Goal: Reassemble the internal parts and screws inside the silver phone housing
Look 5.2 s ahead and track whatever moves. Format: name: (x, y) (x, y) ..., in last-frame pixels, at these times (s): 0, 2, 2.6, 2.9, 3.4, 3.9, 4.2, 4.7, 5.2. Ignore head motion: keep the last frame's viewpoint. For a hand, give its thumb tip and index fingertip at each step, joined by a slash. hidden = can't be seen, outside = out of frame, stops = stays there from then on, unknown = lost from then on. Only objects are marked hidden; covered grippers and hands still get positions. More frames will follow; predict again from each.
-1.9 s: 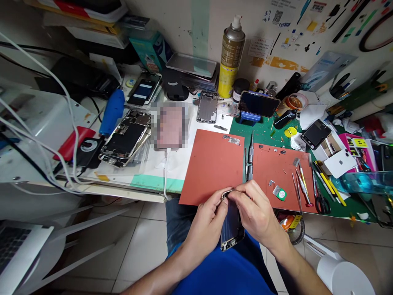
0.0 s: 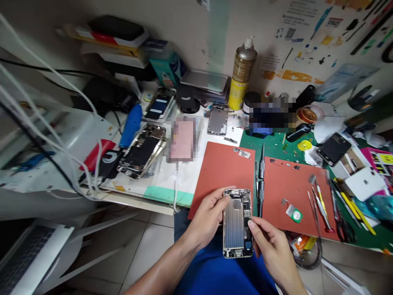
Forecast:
open silver phone housing: (237, 223) (233, 198) stops
left hand: (234, 194)/(237, 188) (219, 223)/(225, 208) (222, 188)/(230, 174) (223, 188)/(230, 173) (225, 185)/(227, 173) (227, 185)/(228, 173) (225, 184)/(228, 173) (225, 185)/(233, 173) (224, 186)/(233, 172)
right hand: (249, 221)/(244, 221) (252, 200)/(248, 202) (259, 211)/(254, 210) (272, 217)/(267, 216) (300, 227)/(292, 226) (332, 222)/(322, 221) (326, 216)/(319, 214) (301, 173)/(294, 172) (290, 158)/(283, 161)

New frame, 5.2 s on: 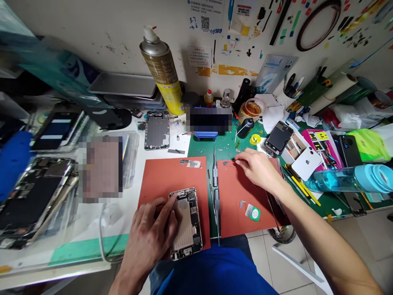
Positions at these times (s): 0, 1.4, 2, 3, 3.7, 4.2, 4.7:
left hand: (171, 213)/(178, 194) (160, 216)/(170, 203) (163, 213)/(171, 202) stops
right hand: (240, 160)/(235, 164) (243, 242)/(243, 245) (245, 235)/(239, 233) (241, 235)/(235, 235) (238, 236)/(232, 238) stops

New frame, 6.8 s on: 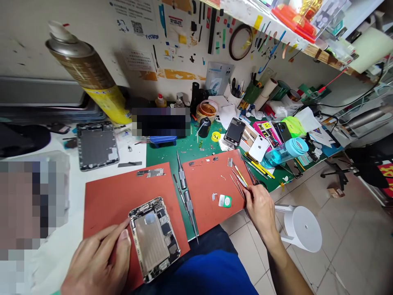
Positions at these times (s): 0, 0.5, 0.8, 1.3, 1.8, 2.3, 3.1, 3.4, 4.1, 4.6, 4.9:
silver screwdriver with red cap: (241, 182) (241, 181) (248, 174) (207, 174) (203, 162) (167, 226) (157, 239) (155, 241) (152, 244) (159, 239) (182, 260)
right hand: (247, 189)/(246, 192) (247, 184)/(245, 187) (251, 184)/(249, 183) (203, 177)/(209, 175) (203, 164)/(207, 153) (170, 224)/(186, 201) (158, 240)/(177, 211) (156, 242)/(175, 214) (155, 245)/(171, 219) (157, 240)/(176, 213) (183, 254)/(200, 226)

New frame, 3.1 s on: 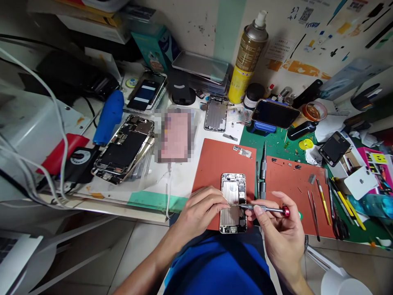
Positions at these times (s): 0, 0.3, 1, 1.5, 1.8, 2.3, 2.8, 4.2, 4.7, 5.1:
silver screwdriver with red cap: (261, 208) (260, 208) (260, 209) (258, 208) (268, 237) (253, 256) (251, 252) (262, 193) (236, 183) (235, 182)
left hand: (224, 203)/(228, 206) (224, 203)/(228, 206) (226, 203)/(228, 205) (227, 206)/(227, 205) (221, 206)/(229, 199) (217, 218)/(243, 200) (218, 222)/(246, 202) (223, 205)/(248, 199) (227, 205)/(246, 196) (229, 207)/(245, 197)
right hand: (259, 209)/(272, 195) (256, 209)/(270, 196) (256, 211)/(270, 198) (255, 207)/(266, 195) (270, 233)/(277, 218) (259, 250)/(260, 230) (256, 246)/(257, 226) (255, 198)/(269, 185) (249, 200)/(239, 189) (249, 199)/(237, 190)

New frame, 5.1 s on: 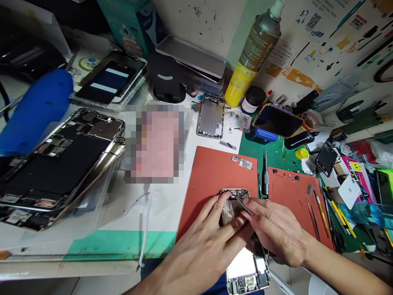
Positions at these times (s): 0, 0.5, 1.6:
silver screwdriver with red cap: (247, 209) (246, 208) (232, 211)
right hand: (262, 228)/(250, 220) (260, 227)/(249, 218) (234, 254)/(227, 239)

